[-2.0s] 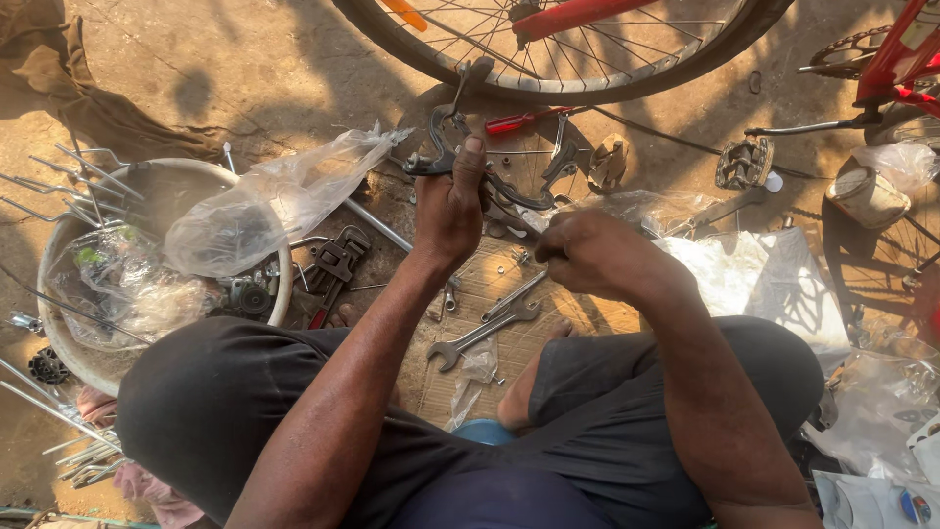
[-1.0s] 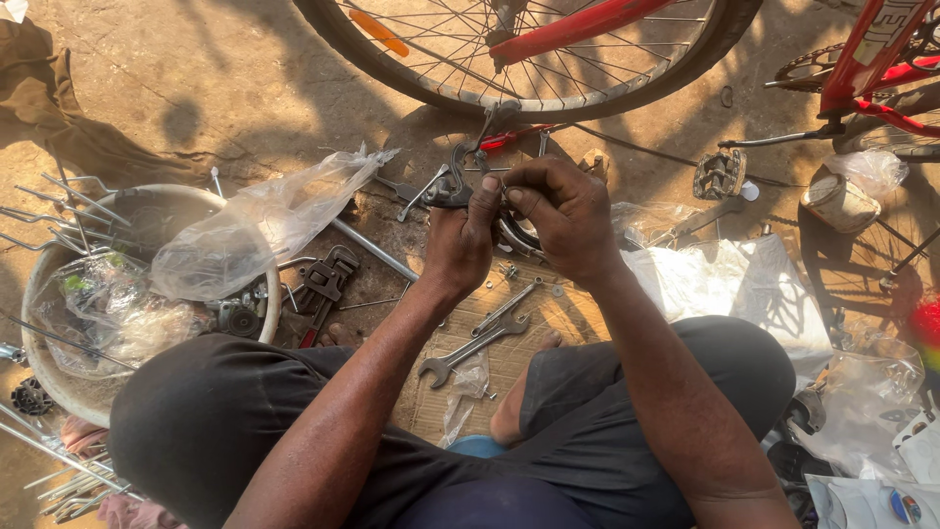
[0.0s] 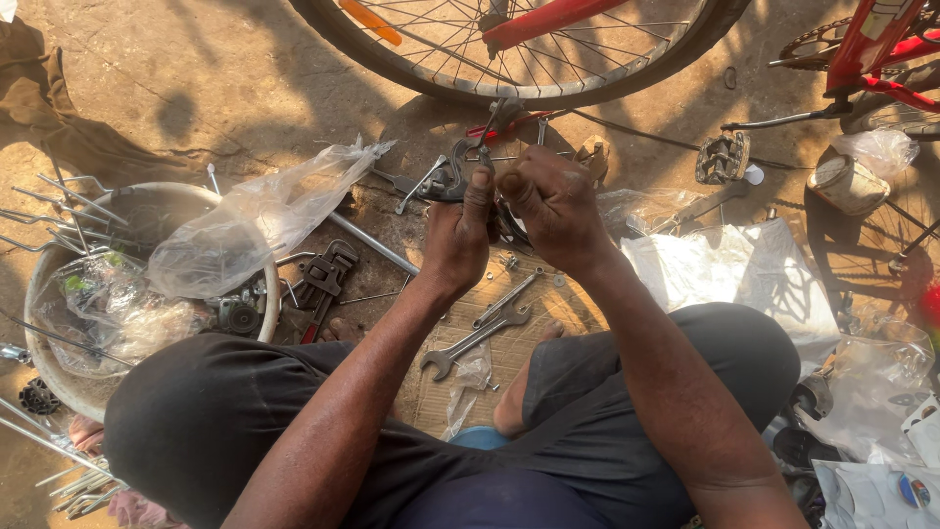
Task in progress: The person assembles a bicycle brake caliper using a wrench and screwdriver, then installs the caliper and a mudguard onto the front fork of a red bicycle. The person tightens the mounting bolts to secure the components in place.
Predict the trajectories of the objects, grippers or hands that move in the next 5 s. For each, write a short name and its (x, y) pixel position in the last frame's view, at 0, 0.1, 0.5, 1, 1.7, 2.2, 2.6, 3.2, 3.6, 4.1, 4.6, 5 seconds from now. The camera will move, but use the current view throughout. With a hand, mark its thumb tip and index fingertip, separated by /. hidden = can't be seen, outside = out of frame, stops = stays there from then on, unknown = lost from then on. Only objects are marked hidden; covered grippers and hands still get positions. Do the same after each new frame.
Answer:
black bicycle brake caliper: (461, 168) (460, 164) (449, 161) (453, 158) (458, 161) (467, 171) (469, 170) (479, 165) (498, 181) (504, 213) (481, 209) (493, 180)
left hand: (480, 173)/(495, 219) (475, 169)/(488, 219) (468, 165)/(484, 216) (471, 161)/(485, 216) (468, 168)/(486, 222) (483, 177)/(491, 214) (490, 182)/(493, 223) (490, 183)/(498, 223) (500, 189)/(502, 238) (483, 179)/(506, 235) (480, 174)/(489, 185) (445, 153)/(450, 155)
right hand: (500, 182)/(507, 193) (532, 161)/(518, 179) (527, 162)/(510, 140) (520, 168)/(510, 140) (502, 198)/(503, 186) (506, 186)/(503, 175) (511, 186)/(506, 189) (514, 183)/(503, 184) (562, 151)/(570, 132) (531, 211)/(519, 167) (506, 198)/(492, 178) (527, 170)/(516, 174)

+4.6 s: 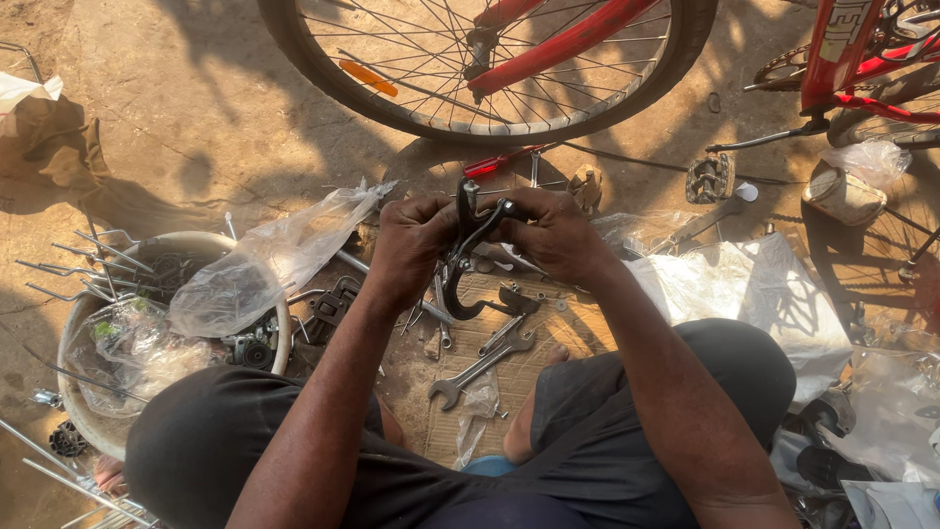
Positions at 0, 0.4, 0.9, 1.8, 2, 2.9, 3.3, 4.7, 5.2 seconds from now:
black bicycle brake caliper: (468, 240) (478, 213) (483, 183) (464, 191) (463, 193) (472, 181) (475, 184) (461, 170) (465, 161)
left hand: (464, 208)/(475, 218) (431, 191)/(438, 192) (414, 198)/(448, 211) (378, 199)/(404, 202) (392, 199)/(401, 196) (426, 207)/(419, 175) (431, 200)/(433, 172) (436, 181)/(428, 151) (424, 182)/(404, 153)
right hand: (492, 228)/(477, 211) (509, 202)/(500, 206) (522, 179)/(511, 183) (497, 204)/(489, 209) (495, 204)/(481, 205) (507, 201)/(501, 194) (504, 212)/(496, 201) (502, 193)/(493, 177) (516, 179)/(509, 162)

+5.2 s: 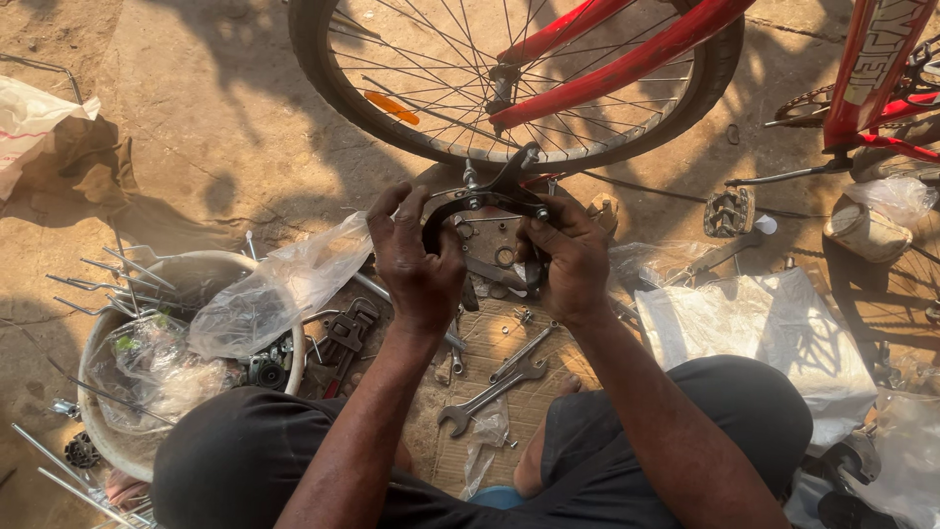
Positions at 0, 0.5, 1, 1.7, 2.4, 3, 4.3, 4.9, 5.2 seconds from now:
black bicycle brake caliper: (486, 198) (490, 193) (503, 209) (494, 219) (500, 244) (498, 233) (471, 233) (475, 237) (464, 236)
small steel wrench: (552, 188) (552, 188) (552, 188) (552, 188) (552, 188) (552, 188) (519, 239) (511, 238) (497, 266)
left hand: (445, 218)/(427, 191) (449, 218)/(439, 203) (460, 225)/(460, 219) (413, 238)/(461, 223) (469, 245)/(482, 269) (471, 231)/(506, 273) (431, 222)/(477, 272) (457, 232)/(478, 280) (440, 225)/(475, 258)
right hand: (536, 217)/(529, 200) (555, 221)/(532, 195) (561, 200)/(542, 204) (563, 204)/(521, 207) (573, 222)/(530, 225) (580, 193)/(574, 196) (561, 235)/(544, 221) (535, 227)/(534, 215) (506, 267)/(497, 281)

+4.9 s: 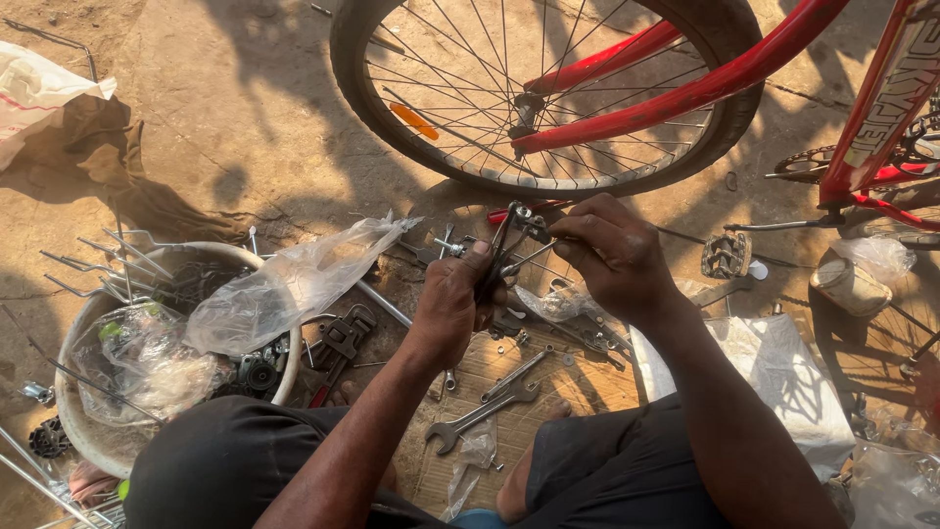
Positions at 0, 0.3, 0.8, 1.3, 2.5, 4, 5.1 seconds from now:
black bicycle brake caliper: (498, 250) (487, 248) (465, 230) (486, 243) (473, 238) (464, 237) (499, 248)
small steel wrench: (536, 254) (512, 281) (489, 291) (545, 251) (499, 279) (492, 273) (529, 262)
left hand: (481, 244)/(496, 292) (465, 235)/(495, 271) (443, 220)/(470, 266) (454, 228)/(485, 278) (444, 227)/(485, 258) (438, 230)/(478, 255) (477, 237)/(485, 297)
right hand: (559, 246)/(559, 234) (521, 283)/(509, 296) (484, 337)/(489, 274) (579, 262)/(570, 240) (509, 292)/(510, 256) (491, 274)/(492, 306) (534, 271)/(525, 250)

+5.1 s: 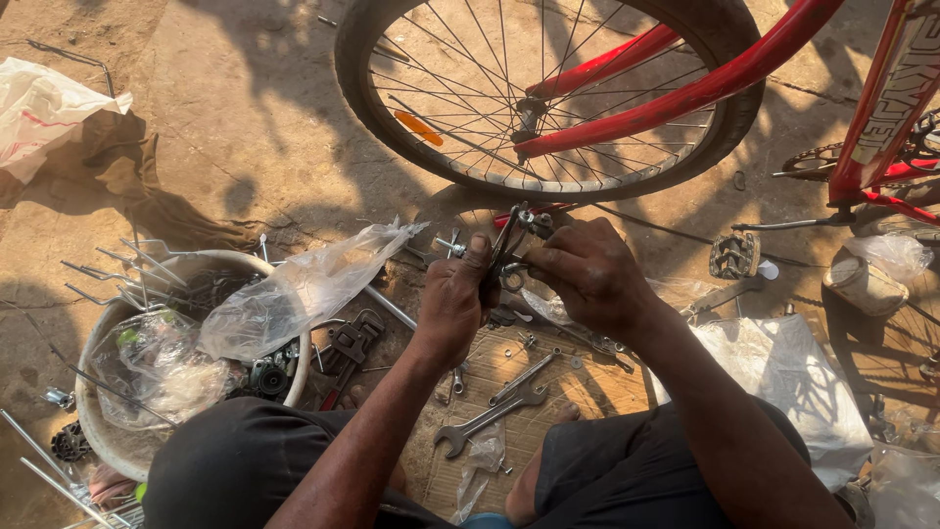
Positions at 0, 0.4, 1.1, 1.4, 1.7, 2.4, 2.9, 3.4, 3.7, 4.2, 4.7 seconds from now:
black bicycle brake caliper: (499, 253) (493, 251) (483, 254) (489, 235) (492, 244) (517, 206) (514, 186) (538, 206) (536, 205) (518, 231) (521, 235)
small steel wrench: (529, 266) (516, 268) (505, 282) (523, 273) (615, 194) (586, 211) (562, 210) (589, 215) (600, 215) (541, 318) (543, 317)
left hand: (477, 242)/(487, 301) (466, 239)/(482, 297) (456, 241)/(467, 298) (495, 242)/(493, 286) (495, 261)/(503, 280) (491, 260)/(496, 218) (502, 252)/(497, 201) (528, 287)/(540, 211) (536, 274)/(534, 201) (537, 293)/(517, 234) (552, 292)/(512, 223)
right hand: (534, 275)/(525, 254) (519, 275)/(519, 264) (504, 280)/(501, 307) (514, 296)/(515, 289) (582, 205)/(570, 216) (587, 218)/(563, 221) (564, 219)/(537, 231) (582, 226)/(561, 224) (587, 222)/(565, 223) (544, 332)/(544, 320) (536, 343)/(536, 331)

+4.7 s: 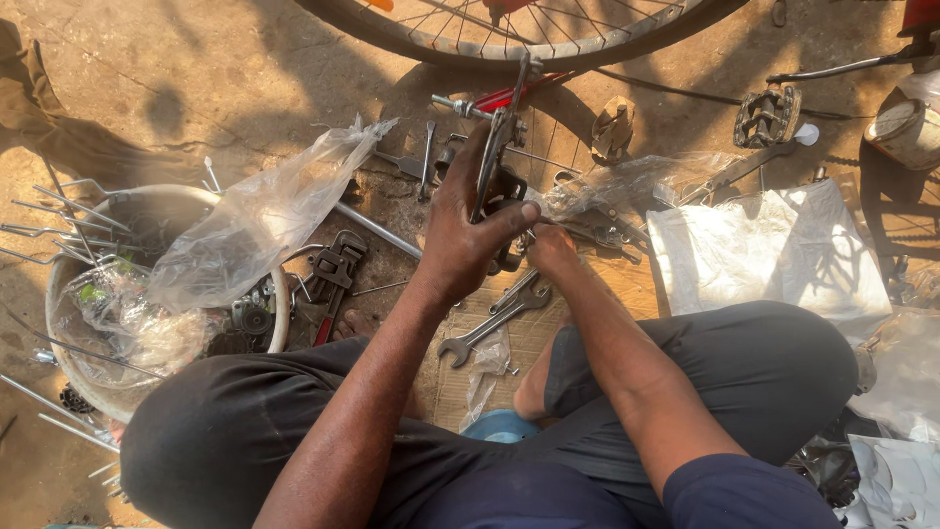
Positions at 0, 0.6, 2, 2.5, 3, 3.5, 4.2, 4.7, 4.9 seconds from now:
black bicycle brake caliper: (496, 141) (531, 155) (534, 176) (530, 176) (538, 181) (527, 173) (530, 177) (516, 166) (515, 166)
small steel wrench: (540, 220) (636, 130) (607, 156) (623, 171) (616, 145) (600, 179) (607, 186) (600, 147) (654, 213)
left hand: (540, 214)/(485, 123) (543, 237)/(512, 130) (537, 250)/(513, 160) (534, 246)/(511, 150) (541, 252)/(515, 155) (534, 243)/(501, 138) (537, 244)/(508, 138) (533, 247)/(501, 143) (539, 257)/(506, 136)
right hand: (535, 249)/(534, 237) (600, 153)/(597, 145) (576, 156)/(561, 177) (558, 181)/(561, 157) (600, 135)/(561, 155) (602, 148)/(557, 118) (622, 145)/(563, 121) (567, 155)/(559, 141) (602, 175)/(596, 158)

